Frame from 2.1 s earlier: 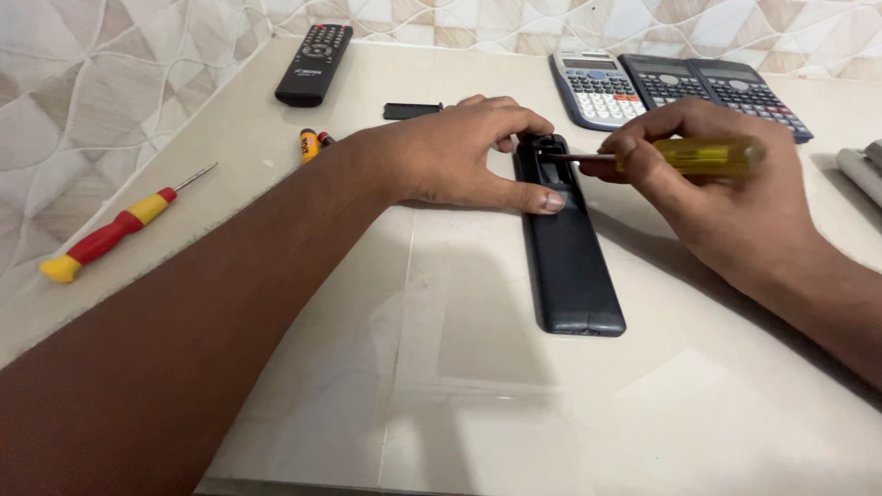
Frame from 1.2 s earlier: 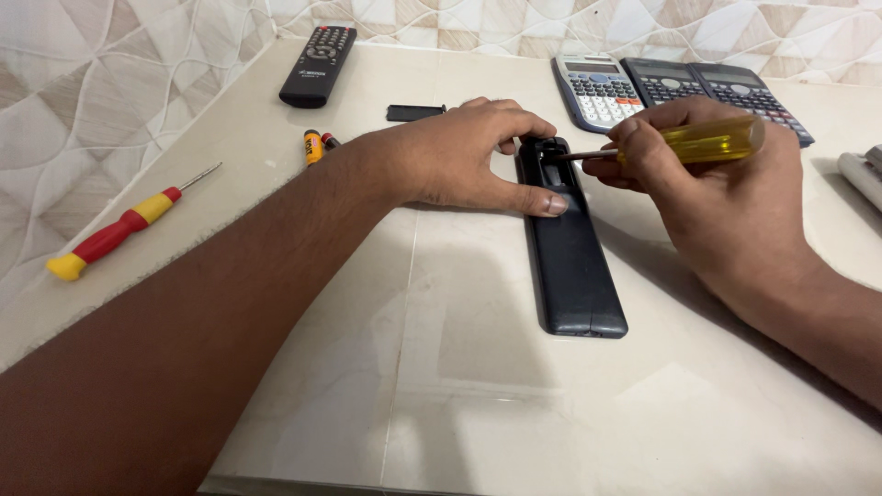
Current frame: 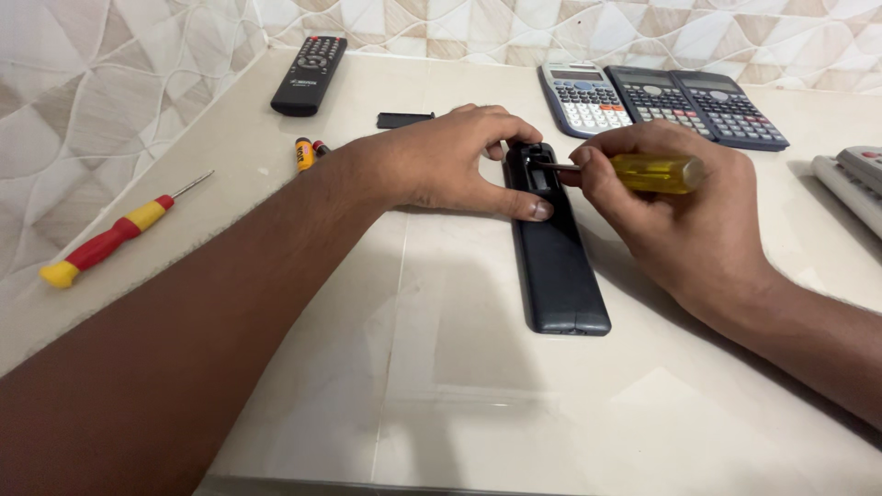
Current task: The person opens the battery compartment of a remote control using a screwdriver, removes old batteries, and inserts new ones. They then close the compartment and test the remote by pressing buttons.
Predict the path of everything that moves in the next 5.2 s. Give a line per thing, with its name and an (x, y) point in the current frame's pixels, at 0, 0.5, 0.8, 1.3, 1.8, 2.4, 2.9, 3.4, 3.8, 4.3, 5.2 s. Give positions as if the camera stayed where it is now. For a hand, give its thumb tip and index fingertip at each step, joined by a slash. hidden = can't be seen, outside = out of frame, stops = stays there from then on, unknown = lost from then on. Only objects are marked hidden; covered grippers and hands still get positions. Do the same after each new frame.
screwdriver with translucent yellow handle: (617, 169) (653, 157) (644, 128) (452, 164) (365, 188) (357, 155) stops
orange battery: hidden hidden hidden (425, 149) (426, 149) (428, 148) (435, 137) (505, 130) (571, 122) (568, 133) (561, 142)
left hand: (541, 228)/(532, 144) (543, 225)/(534, 138) (527, 213)/(524, 121) (376, 95)/(363, 89) (349, 109)/(355, 111) (433, 160)/(419, 126) (442, 173)/(430, 124) (568, 144)/(545, 154) (564, 154)/(556, 115) (575, 152)/(554, 146) (579, 120)/(561, 136)
right hand: (589, 166)/(592, 153) (622, 136)/(616, 141) (603, 133)/(665, 92) (473, 180)/(431, 153) (383, 180)/(345, 179) (553, 98)/(532, 81) (595, 143)/(582, 125) (555, 168)/(551, 147) (563, 158)/(566, 137) (560, 166)/(569, 150) (559, 167)/(574, 150)

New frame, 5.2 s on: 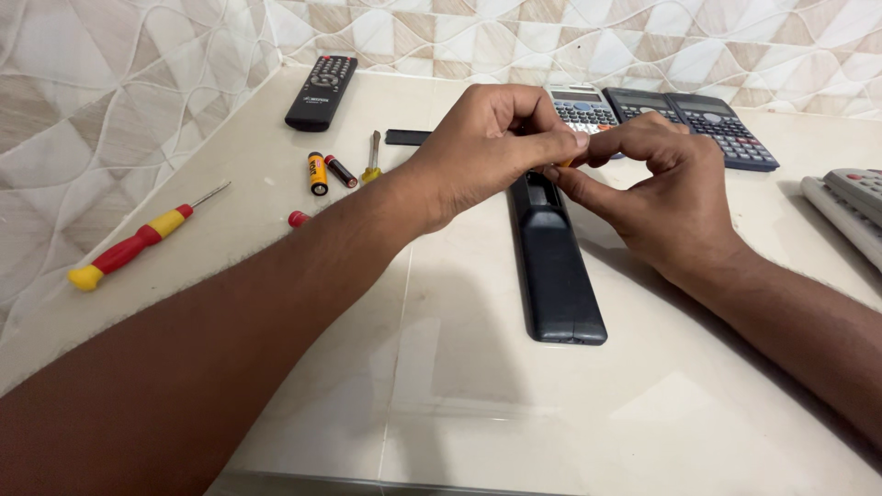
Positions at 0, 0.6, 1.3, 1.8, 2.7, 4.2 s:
long black remote with open battery compartment: (555, 249) (555, 249) (569, 243) (565, 231) (566, 202) (544, 204)
orange battery: (565, 160) (624, 116) (629, 118) (607, 156) (638, 154) (576, 156)
left hand: (582, 139)/(564, 154) (535, 119)/(538, 113) (565, 235)/(517, 185) (537, 263)/(501, 180) (547, 228)/(492, 211) (564, 177)/(555, 126)
right hand: (562, 183)/(576, 167) (604, 136)/(610, 136) (617, 125)/(613, 139) (561, 216)/(582, 177) (601, 225)/(636, 175) (568, 176)/(571, 159)

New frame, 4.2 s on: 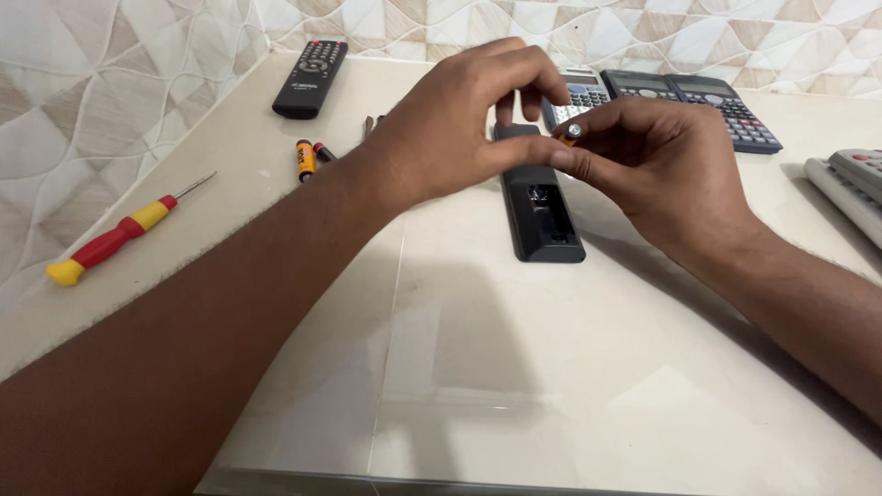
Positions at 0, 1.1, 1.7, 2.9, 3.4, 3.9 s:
orange battery: (568, 136) (563, 147) (565, 183) (565, 185) (553, 197) (542, 206)
left hand: (558, 161)/(548, 108) (538, 77)/(553, 81) (513, 159)/(495, 140) (553, 262)/(539, 180) (550, 270)/(543, 179) (539, 278)/(534, 170)
right hand: (562, 160)/(565, 142) (564, 166)/(557, 145) (584, 201)/(576, 168) (583, 201)/(581, 177) (580, 211)/(565, 198) (562, 229)/(555, 168)

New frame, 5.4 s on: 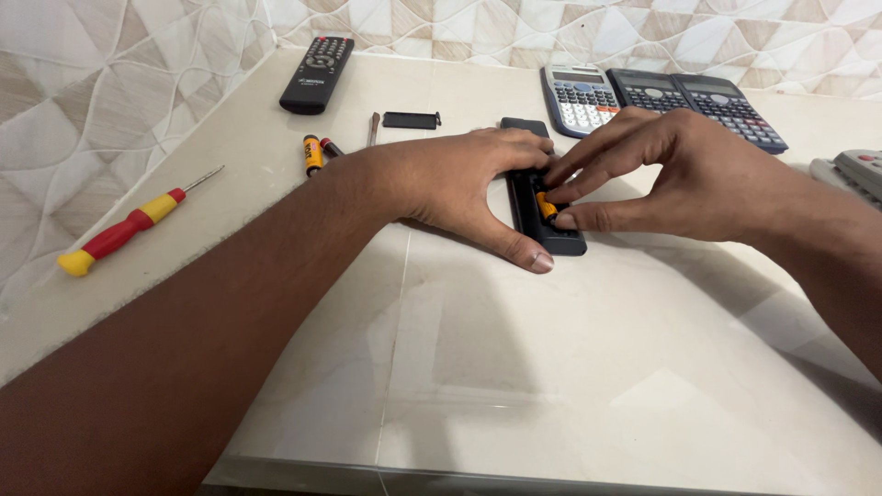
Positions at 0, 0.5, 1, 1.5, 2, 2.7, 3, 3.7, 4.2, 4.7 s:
thin black battery with red end: (332, 149) (332, 149) (332, 149) (332, 149) (332, 149) (332, 149) (332, 149) (332, 149) (332, 168) (332, 149)
left hand: (533, 280)/(535, 169) (536, 281)/(539, 184) (535, 280)/(535, 163) (539, 281)/(540, 168) (535, 283)/(538, 180) (535, 279)/(542, 184) (517, 251)/(551, 131) (320, 160)/(319, 150) (322, 157)/(317, 146) (325, 143)/(321, 138)
right hand: (570, 232)/(564, 205) (563, 222)/(557, 207) (560, 212)/(559, 214) (556, 205)/(575, 182) (539, 210)/(565, 189) (536, 192)/(550, 175) (542, 170)/(560, 182) (363, 150)/(391, 145) (341, 192)/(368, 175) (340, 159)/(362, 155)

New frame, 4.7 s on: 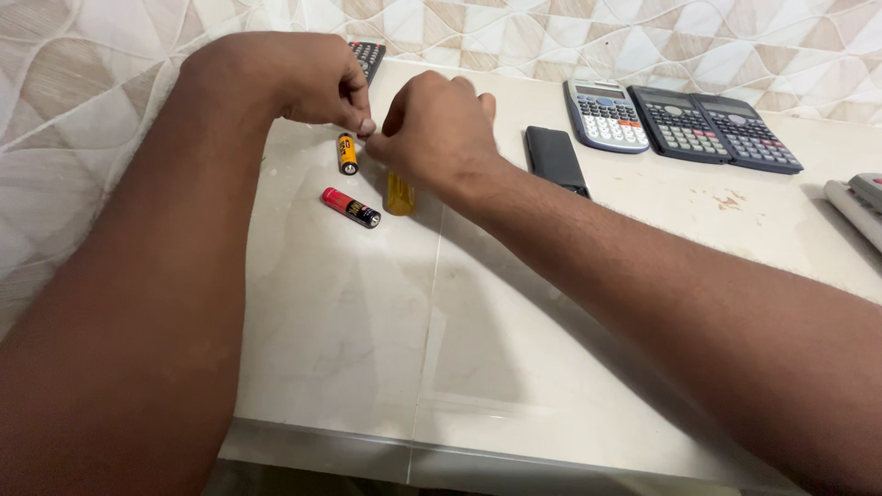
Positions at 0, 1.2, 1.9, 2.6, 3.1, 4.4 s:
thin black battery with red end: (368, 136) (599, 111) (597, 121) (603, 120) hidden (612, 129)
left hand: (357, 133)/(353, 128) (586, 138)/(575, 117) (585, 140)/(571, 115) (606, 143)/(584, 127) (603, 127)/(572, 142) (579, 121)/(567, 134)
right hand: (372, 148)/(393, 146) (590, 134)/(592, 117) (592, 154)/(599, 132) (596, 150)/(604, 130) (598, 146)/(609, 129) (609, 157)/(607, 141)

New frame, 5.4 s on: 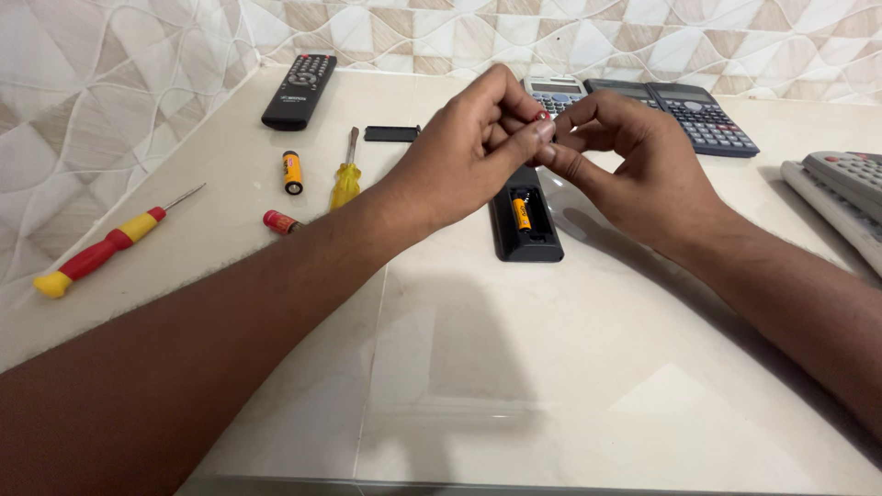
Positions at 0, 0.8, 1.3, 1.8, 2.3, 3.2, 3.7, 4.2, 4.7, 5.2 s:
long black remote with open battery compartment: (522, 193) (522, 193) (520, 187) (513, 177) (517, 181) (523, 165) (529, 117) (529, 120) (535, 110) (534, 110)
orange battery: (521, 214) (521, 214) (519, 211) (514, 200) (517, 203) (521, 178) (529, 161) (527, 167) (534, 157) (527, 174)
thin black battery with red end: (543, 121) (611, 73) (548, 151) (556, 169) (558, 175) (577, 157) (577, 126) (552, 151) (559, 144) (549, 161)
left hand: (549, 129)/(535, 125) (551, 157)/(513, 150) (546, 284)/(519, 174) (540, 268)/(524, 174) (547, 273)/(534, 172) (565, 231)/(533, 154) (554, 223)/(554, 118) (551, 228)/(554, 123) (554, 228)/(516, 22) (539, 154)/(481, 32)
right hand: (547, 163)/(551, 139) (606, 88)/(588, 59) (557, 164)/(527, 145) (560, 188)/(537, 161) (552, 164)/(546, 152) (584, 123)/(580, 136) (595, 92)/(592, 94) (556, 122)/(560, 113) (572, 110)/(569, 111) (553, 134)/(561, 128)

